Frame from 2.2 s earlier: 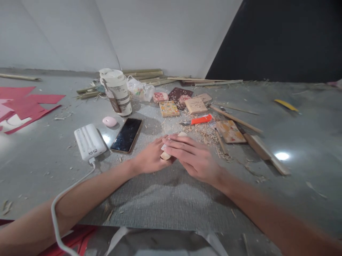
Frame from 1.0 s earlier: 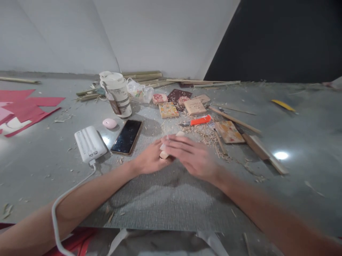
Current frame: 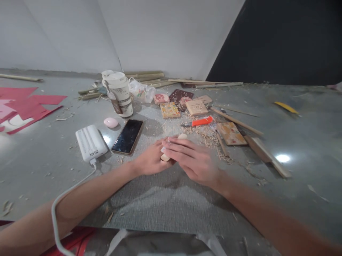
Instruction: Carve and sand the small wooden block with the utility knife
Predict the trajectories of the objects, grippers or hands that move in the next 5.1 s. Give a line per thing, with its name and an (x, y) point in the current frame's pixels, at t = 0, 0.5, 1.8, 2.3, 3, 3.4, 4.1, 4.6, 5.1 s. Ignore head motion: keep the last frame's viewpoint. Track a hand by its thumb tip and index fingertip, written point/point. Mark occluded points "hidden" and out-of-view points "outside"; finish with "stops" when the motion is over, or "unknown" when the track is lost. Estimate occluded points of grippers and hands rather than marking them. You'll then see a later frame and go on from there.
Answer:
left hand: (175, 159)/(178, 157) (175, 159)/(177, 157) (175, 161)/(183, 156) (177, 162)/(185, 151) (173, 160)/(180, 154) (174, 161)/(182, 153) (175, 161)/(183, 152) (179, 162)/(183, 155) (181, 163)/(185, 153)
right hand: (178, 156)/(161, 150) (180, 155)/(163, 149) (177, 158)/(163, 154) (172, 160)/(163, 155) (174, 157)/(162, 155) (173, 158)/(162, 154) (173, 160)/(162, 155) (169, 166)/(163, 157) (170, 164)/(162, 156)

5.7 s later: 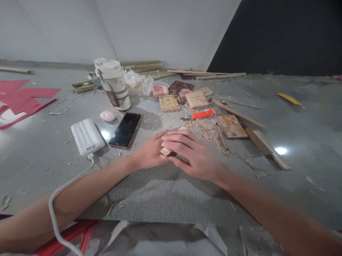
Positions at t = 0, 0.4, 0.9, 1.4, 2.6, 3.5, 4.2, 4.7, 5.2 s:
left hand: (181, 157)/(186, 144) (181, 156)/(186, 145) (181, 156)/(186, 144) (176, 153)/(184, 143) (176, 154)/(184, 143) (174, 155)/(184, 144) (181, 157)/(185, 146) stops

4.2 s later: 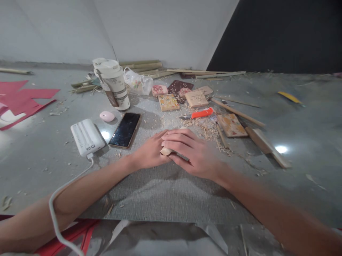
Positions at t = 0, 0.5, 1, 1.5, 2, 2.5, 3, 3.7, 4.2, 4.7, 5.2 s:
small pale wooden block: (172, 143) (172, 143) (173, 143) (174, 146) (172, 143) (170, 141) (168, 140) (167, 140) (167, 139) (169, 137) (165, 139)
small white sandpaper piece: (164, 142) (164, 143) (164, 142) (162, 150) (163, 144) (163, 140) (168, 133) (172, 128) (173, 128) (161, 142) (168, 129)
left hand: (181, 156)/(184, 145) (182, 155)/(185, 145) (179, 155)/(185, 146) (177, 155)/(184, 141) (177, 153)/(179, 148) (172, 150)/(169, 153) (172, 147)/(169, 149) (171, 146)/(169, 147) stops
right hand: (170, 154)/(161, 149) (170, 153)/(162, 148) (170, 153)/(162, 148) (171, 158)/(156, 155) (173, 155)/(158, 148) (175, 149)/(159, 139) (178, 144)/(163, 133) (180, 142)/(164, 131) (180, 141)/(165, 128) (176, 148)/(161, 135) (180, 141)/(167, 127)

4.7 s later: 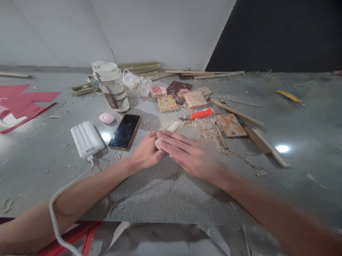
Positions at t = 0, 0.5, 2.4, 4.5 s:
small white sandpaper piece: (159, 143) (166, 130) (154, 148) (174, 122)
right hand: (174, 149)/(159, 136) (178, 141)/(165, 128) (174, 148)/(156, 141) (178, 141)/(165, 129)

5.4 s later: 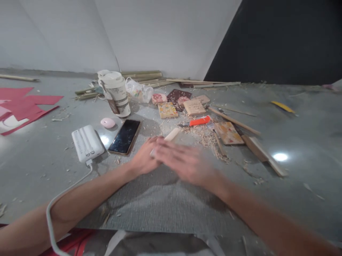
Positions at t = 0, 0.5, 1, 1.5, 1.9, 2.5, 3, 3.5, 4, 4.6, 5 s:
small white sandpaper piece: (154, 152) (156, 148) (156, 148) (174, 130) (175, 128) (182, 137) stops
orange utility knife: (197, 122) (197, 122) (197, 122) (197, 122) (197, 122) (195, 122) (201, 116) (185, 142) (181, 149) (181, 149) (182, 146)
right hand: (173, 151)/(157, 142) (175, 149)/(162, 137) (173, 150)/(159, 139) (183, 141)/(179, 122) (182, 139)/(174, 123) (194, 120)/(190, 122) (197, 117)/(197, 118) (178, 145)/(182, 144) (174, 153)/(180, 153) (176, 156)/(180, 153) (176, 151)/(181, 151)

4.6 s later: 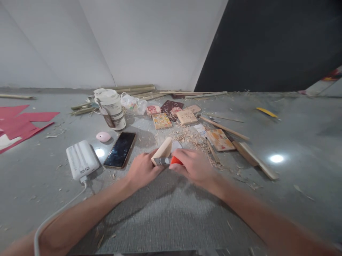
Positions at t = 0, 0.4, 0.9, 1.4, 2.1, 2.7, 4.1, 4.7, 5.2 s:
small pale wooden block: (162, 152) (163, 151) (162, 148) (162, 149) (162, 149) (161, 150) (157, 143) (158, 144) (161, 145)
orange utility knife: (175, 161) (176, 157) (176, 154) (182, 145) (175, 154) (182, 142) (189, 139) stops
left hand: (161, 163)/(163, 159) (164, 160)/(160, 164) (160, 158)/(158, 154) (160, 159)/(159, 146) (158, 159)/(156, 148) (159, 158)/(158, 148) (156, 149)/(153, 141) (156, 150)/(153, 142) (161, 154)/(158, 144)
right hand: (170, 168)/(175, 164) (170, 163)/(176, 161) (171, 156)/(177, 159) (183, 139)/(183, 146) (178, 146)/(180, 154) (184, 138)/(186, 145) (190, 134)/(193, 146) stops

